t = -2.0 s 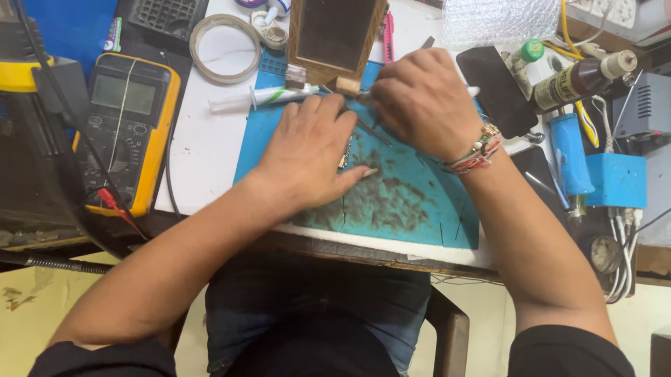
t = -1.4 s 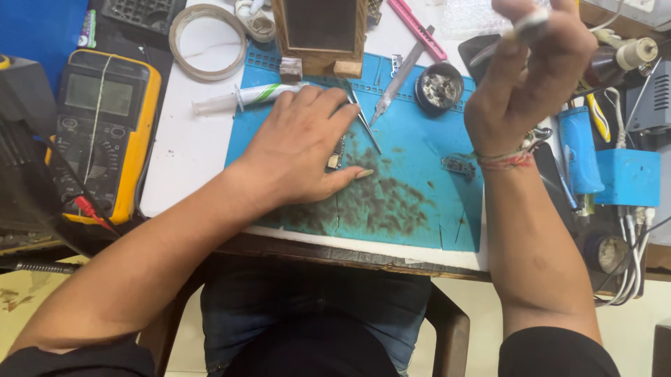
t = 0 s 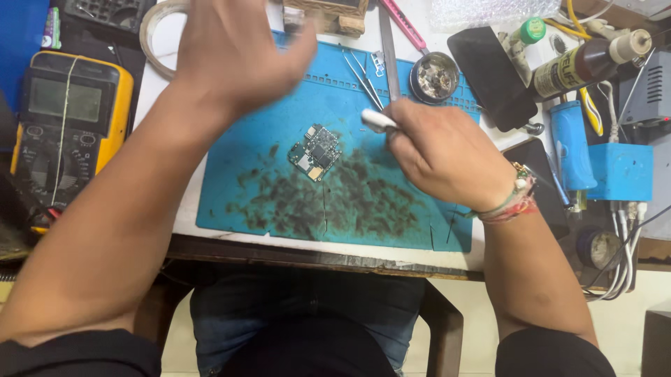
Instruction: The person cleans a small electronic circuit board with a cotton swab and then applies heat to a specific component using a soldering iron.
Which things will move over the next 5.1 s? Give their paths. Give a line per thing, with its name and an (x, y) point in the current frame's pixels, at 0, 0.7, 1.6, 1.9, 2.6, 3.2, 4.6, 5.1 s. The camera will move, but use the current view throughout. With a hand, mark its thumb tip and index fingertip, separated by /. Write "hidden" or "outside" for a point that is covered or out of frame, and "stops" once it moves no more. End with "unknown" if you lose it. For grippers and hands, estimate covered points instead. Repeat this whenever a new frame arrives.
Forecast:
white and red toothbrush: (386, 124) (395, 129) (415, 81) (391, 143) (363, 175) (353, 169) (361, 176) (374, 165)
small circuit board: (316, 152) (326, 153) (338, 148) (334, 152) stops
right hand: (398, 135)/(391, 125) (403, 136)/(404, 122) (413, 95)/(423, 83) (401, 144)/(400, 136) (380, 180)/(374, 174) (369, 172)/(363, 165) (373, 177)/(366, 171) (383, 173)/(377, 165)

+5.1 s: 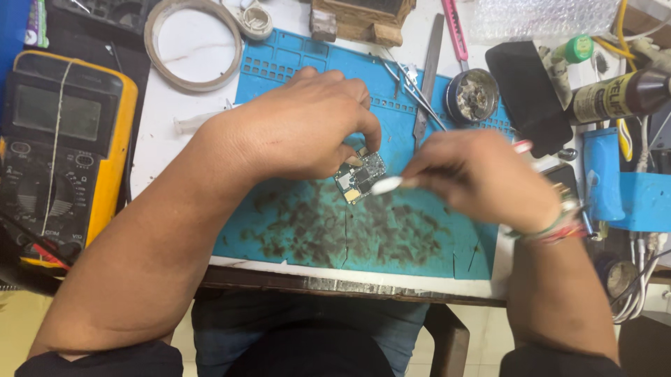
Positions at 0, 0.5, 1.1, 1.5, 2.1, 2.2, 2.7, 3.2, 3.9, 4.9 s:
white and red toothbrush: (398, 182) (391, 185) (394, 187) (371, 197) (374, 195) (389, 187) (365, 204) (366, 197) (451, 151) (442, 132)
left hand: (348, 164)/(371, 153) (347, 162)/(370, 154) (337, 195)/(372, 155) stops
right hand: (407, 192)/(402, 183) (410, 188)/(403, 182) (408, 190)/(402, 185) (393, 202)/(386, 194) (394, 199)/(390, 194) (398, 195)/(393, 192) (384, 208)/(378, 201) (383, 205)/(379, 200) (408, 178)/(423, 166) (449, 148)/(437, 132)

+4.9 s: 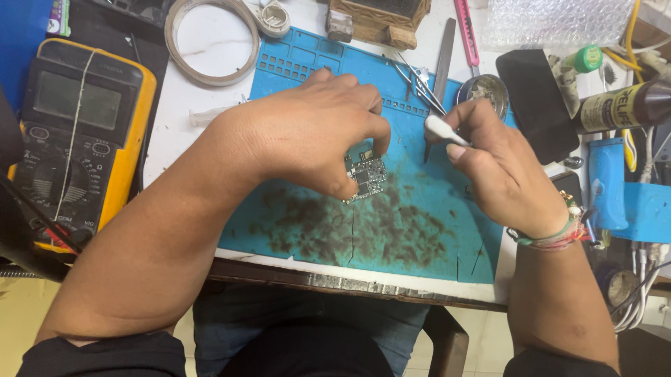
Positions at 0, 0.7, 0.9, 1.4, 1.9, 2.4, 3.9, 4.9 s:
white and red toothbrush: (451, 134) (399, 174) (392, 177) (393, 172) (381, 163) (386, 162) (384, 192) (374, 195)
left hand: (344, 192)/(376, 152) (338, 198)/(372, 146) (337, 197)/(369, 150) (337, 202)/(366, 143) (339, 201)/(372, 149) (337, 202)/(372, 148) (341, 203)/(367, 143) (342, 202)/(369, 140)
right hand: (457, 150)/(445, 133) (410, 180)/(408, 168) (403, 183)/(403, 175) (409, 182)/(407, 176) (400, 176)/(397, 170) (399, 174)/(403, 169) (402, 195)/(397, 189) (398, 197)/(388, 193)

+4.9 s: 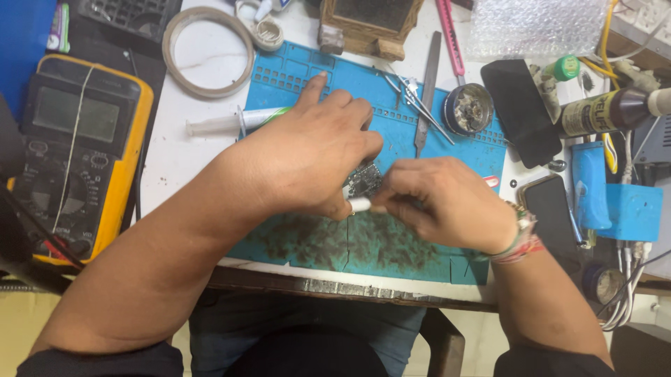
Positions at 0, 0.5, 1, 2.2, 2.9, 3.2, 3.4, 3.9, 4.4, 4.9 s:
white and red toothbrush: (370, 204) (370, 198) (372, 185) (363, 187) (390, 170) (394, 175) (374, 197) (393, 182) (391, 185) (389, 187)
left hand: (339, 212)/(364, 152) (338, 212)/(364, 154) (342, 210)/(364, 155) (342, 210)/(363, 156) (341, 211)/(362, 155) (344, 212)/(364, 155) (344, 209)/(366, 155) (387, 146)/(368, 130) (390, 142)/(369, 142) (390, 148)/(373, 146)
right hand: (392, 206)/(383, 202) (389, 207)/(385, 200) (389, 199)/(389, 191) (384, 195)/(381, 187) (397, 180)/(391, 174) (402, 183)/(398, 178) (397, 203)/(387, 199) (405, 190)/(403, 183) (404, 192)/(399, 187) (400, 199)/(394, 193)

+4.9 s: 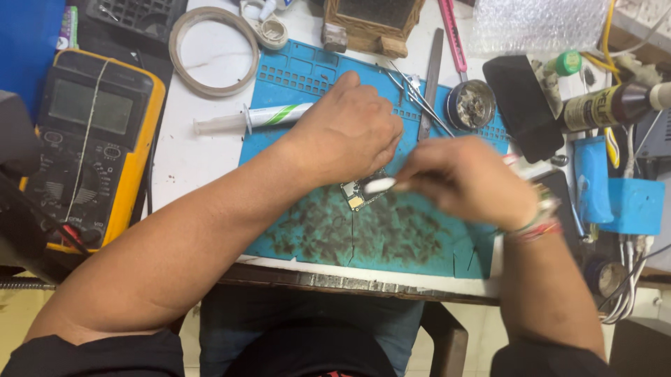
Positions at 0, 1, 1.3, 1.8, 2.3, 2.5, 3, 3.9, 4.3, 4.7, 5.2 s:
white and red toothbrush: (392, 183) (393, 194) (403, 187) (401, 183) (399, 183) (397, 183) (376, 198) (376, 190) (385, 192) (402, 174) (390, 180)
left hand: (393, 144)/(376, 142) (346, 211)/(379, 154) (345, 211)/(357, 158) (347, 220)/(353, 162) (347, 217)/(350, 166) (344, 216)/(353, 167) (344, 211)/(358, 169) (346, 210)/(357, 166) stops
right hand: (403, 195)/(397, 188) (401, 202)/(399, 193) (410, 191)/(408, 185) (408, 189)/(412, 182) (409, 187)/(410, 181) (409, 189)/(407, 184) (394, 201)/(393, 194) (396, 199)/(391, 192) (401, 197)/(396, 192) (411, 180)/(407, 174) (403, 190)/(402, 184)

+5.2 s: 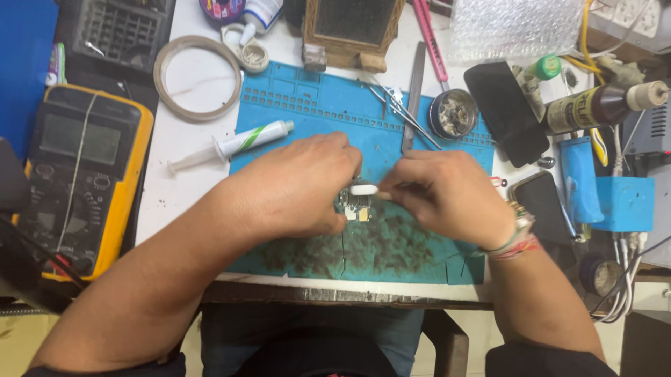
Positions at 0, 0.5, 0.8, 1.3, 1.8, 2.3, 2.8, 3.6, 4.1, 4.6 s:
white and red toothbrush: (376, 190) (363, 192) (360, 192) (377, 179) (374, 190) (382, 201) (371, 206) (357, 199) (366, 180) (370, 184)
right hand: (389, 198)/(388, 193) (383, 199)/(379, 195) (378, 198)/(376, 193) (389, 189)/(388, 183) (386, 200)/(384, 195) (389, 211)/(383, 205) (393, 207)/(384, 204) (383, 203)/(376, 200) (378, 187)/(374, 183) (374, 190)/(374, 185)

